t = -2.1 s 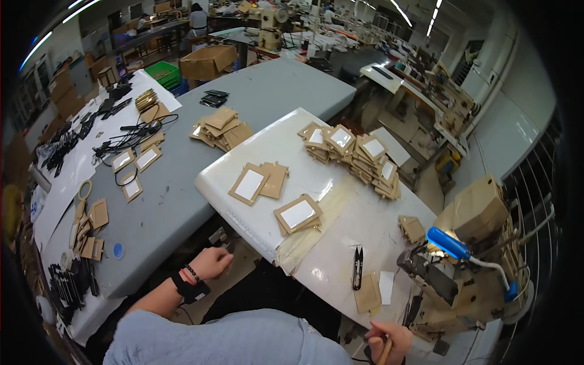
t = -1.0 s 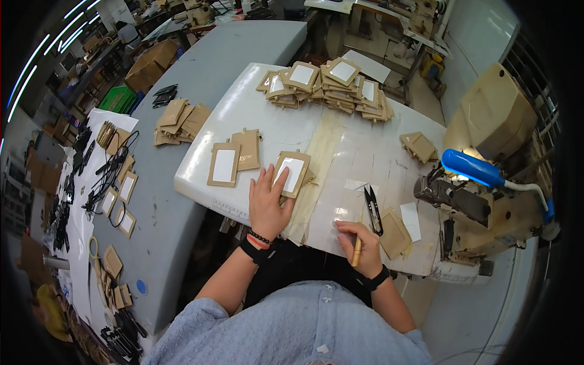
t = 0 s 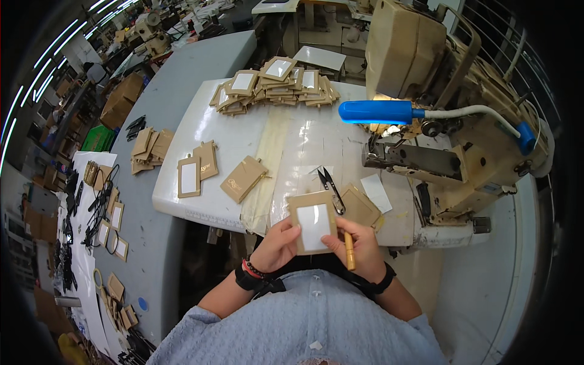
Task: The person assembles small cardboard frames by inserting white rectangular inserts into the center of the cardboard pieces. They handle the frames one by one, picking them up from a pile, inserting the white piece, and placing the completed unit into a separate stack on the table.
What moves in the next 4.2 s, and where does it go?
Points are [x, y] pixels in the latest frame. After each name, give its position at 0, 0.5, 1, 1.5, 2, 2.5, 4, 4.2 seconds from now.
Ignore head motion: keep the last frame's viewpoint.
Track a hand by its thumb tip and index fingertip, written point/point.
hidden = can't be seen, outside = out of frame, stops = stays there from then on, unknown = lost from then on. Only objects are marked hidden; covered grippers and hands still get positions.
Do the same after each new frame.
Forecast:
wooden-handled awl: [349, 248] [332, 248] [315, 249] [323, 251] [338, 258] [332, 249] [398, 204] [393, 212]
tan card holder with white window: [314, 224] [288, 237] [290, 241] [295, 245] [300, 250] [296, 248] [218, 183] [218, 186]
left hand: [300, 227]/[310, 207] [286, 231]/[299, 226] [292, 239]/[298, 233] [295, 238]/[305, 236] [296, 242]/[307, 238] [294, 244]/[305, 237] [235, 192]/[214, 173] [237, 198]/[217, 177]
right hand: [326, 235]/[324, 220] [321, 239]/[330, 231] [316, 242]/[319, 235] [325, 249]/[327, 244] [328, 255]/[341, 252] [318, 243]/[341, 239] [402, 212]/[403, 186] [402, 226]/[399, 199]

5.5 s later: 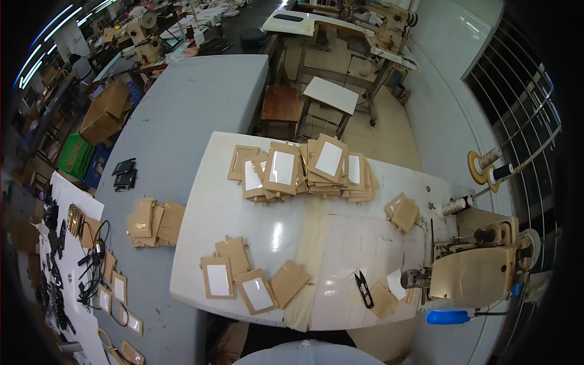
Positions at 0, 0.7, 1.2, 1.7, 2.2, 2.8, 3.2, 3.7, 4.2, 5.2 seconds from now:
tan card holder with white window: [282, 168] [282, 168] [282, 168] [282, 168] [282, 168] [282, 168] [282, 168] [282, 168] [287, 169] [213, 204]
left hand: [207, 358]/[199, 346] [202, 347]/[198, 339] outside [211, 349]/[221, 349] [228, 330]/[222, 327] [229, 342]/[226, 335] [258, 336]/[251, 332] [244, 272]/[242, 274] [279, 188]/[266, 184] [225, 233]/[241, 225]
right hand: [370, 356]/[376, 351] [353, 278]/[357, 272] [404, 340]/[403, 339] [329, 354]/[325, 342] [326, 344]/[330, 345] [324, 362]/[320, 357] [302, 354]/[293, 345] [300, 285]/[300, 284] [298, 199]/[299, 203] [296, 191]/[295, 205]

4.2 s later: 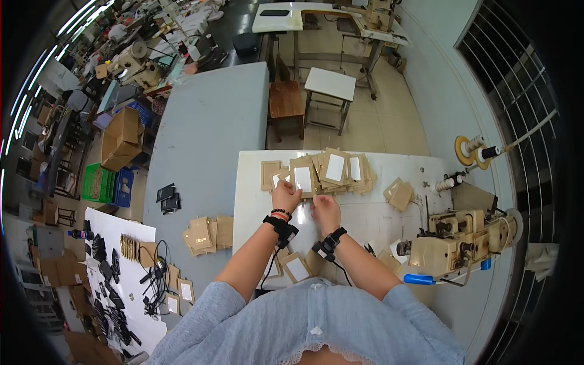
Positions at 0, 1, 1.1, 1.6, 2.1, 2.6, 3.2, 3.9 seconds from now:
tan card holder with white window: [303, 178] [266, 227] [266, 231] [263, 224] [278, 181] [274, 219] [259, 230] [264, 243]
tan card holder with white window: [334, 167] [334, 167] [334, 167] [334, 167] [332, 159] [335, 161] [366, 209] [356, 229]
left hand: [298, 189]/[288, 187] [273, 238]/[280, 229] [273, 242]/[280, 230] [267, 227]/[273, 223] [284, 183]/[283, 182] [278, 219]/[280, 220] [261, 230]/[266, 230] [268, 242]/[271, 238]
right hand: [314, 196]/[316, 198] [312, 192]/[313, 201] [309, 189]/[311, 197] [308, 186]/[318, 193] [314, 171]/[333, 167] [319, 171]/[346, 159] [353, 220]/[376, 211] [329, 179]/[339, 166]

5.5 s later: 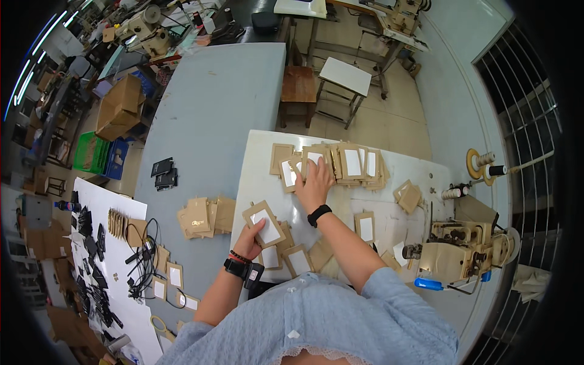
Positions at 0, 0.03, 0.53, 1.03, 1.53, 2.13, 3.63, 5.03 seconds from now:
tan card holder with white window: [264, 224] [264, 222] [282, 199] [271, 205] [274, 204] [264, 207] [274, 221] [284, 278]
tan card holder with white window: [315, 162] [315, 162] [310, 165] [305, 173] [302, 174] [312, 175] stops
tan card holder with white window: [289, 173] [289, 173] [289, 173] [289, 173] [289, 173] [284, 177] [288, 222] [307, 265]
left hand: [262, 219]/[269, 214] [263, 217]/[270, 212] [280, 192]/[285, 190] [265, 195]/[276, 194] [270, 195]/[276, 192] [253, 198]/[265, 195] [257, 220]/[272, 209] [276, 249]/[295, 254]
right hand: [299, 176]/[312, 159] [300, 177]/[312, 159] [304, 178]/[319, 160] [294, 191]/[312, 169] [297, 188]/[311, 166] [272, 202]/[284, 179] [291, 226]/[296, 218] [312, 263]/[306, 247]

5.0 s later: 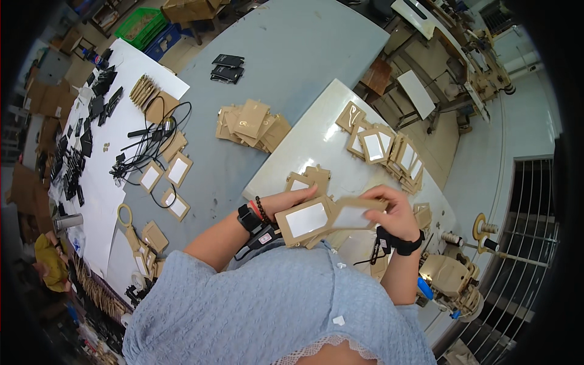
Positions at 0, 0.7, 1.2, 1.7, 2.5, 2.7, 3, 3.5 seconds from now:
tan card holder with white window: [305, 222] [316, 171] [301, 148] [297, 158] [299, 168] [305, 169] [301, 168] [301, 163]
tan card holder with white window: [354, 214] [329, 187] [333, 184] [303, 166] hidden hidden hidden hidden
left hand: [316, 189]/[327, 204] [309, 158]/[315, 157] [305, 149]/[297, 134] [303, 161]/[294, 134] [289, 182]/[296, 153] [287, 179]/[299, 149] [283, 177]/[298, 145] [282, 169]/[302, 140]
right hand: [364, 213]/[363, 196] [334, 199]/[344, 193] [337, 192]/[339, 178] [310, 169]/[304, 159] [301, 159]/[298, 149] [305, 154]/[304, 154] [302, 161]/[301, 153] [301, 156]/[298, 154]

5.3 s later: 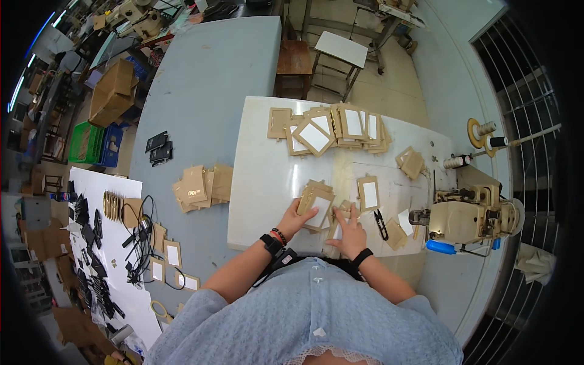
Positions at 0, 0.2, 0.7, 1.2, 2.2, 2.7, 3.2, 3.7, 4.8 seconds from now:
tan card holder with white window: [341, 228] [355, 222] hidden hidden hidden hidden hidden [357, 223] hidden
tan card holder with white window: [311, 200] [306, 202] [272, 207] [258, 202] [252, 198] [248, 196] [251, 201] [254, 201] [266, 204]
tan card holder with white window: [313, 137] [313, 137] [308, 133] [294, 143] [293, 143] [293, 143] [293, 140] [277, 198] hidden
tan card holder with white window: [320, 123] [320, 123] [320, 123] [316, 139] [316, 154] [264, 212] [263, 208] [264, 201] hidden
left hand: [315, 209]/[308, 201] [313, 213]/[301, 203] [266, 218]/[260, 198] [266, 210]/[243, 198] [262, 201]/[237, 185] [263, 202]/[233, 182] [264, 211]/[236, 187] [271, 208]/[235, 188] [283, 218]/[251, 192]
right hand: [329, 244]/[336, 208] [338, 234]/[358, 197] [307, 165]/[311, 130] [313, 167]/[302, 141] [331, 160]/[335, 157] [279, 199]/[274, 194] [292, 160]/[298, 137] [273, 216]/[282, 198] [259, 192]/[257, 188]

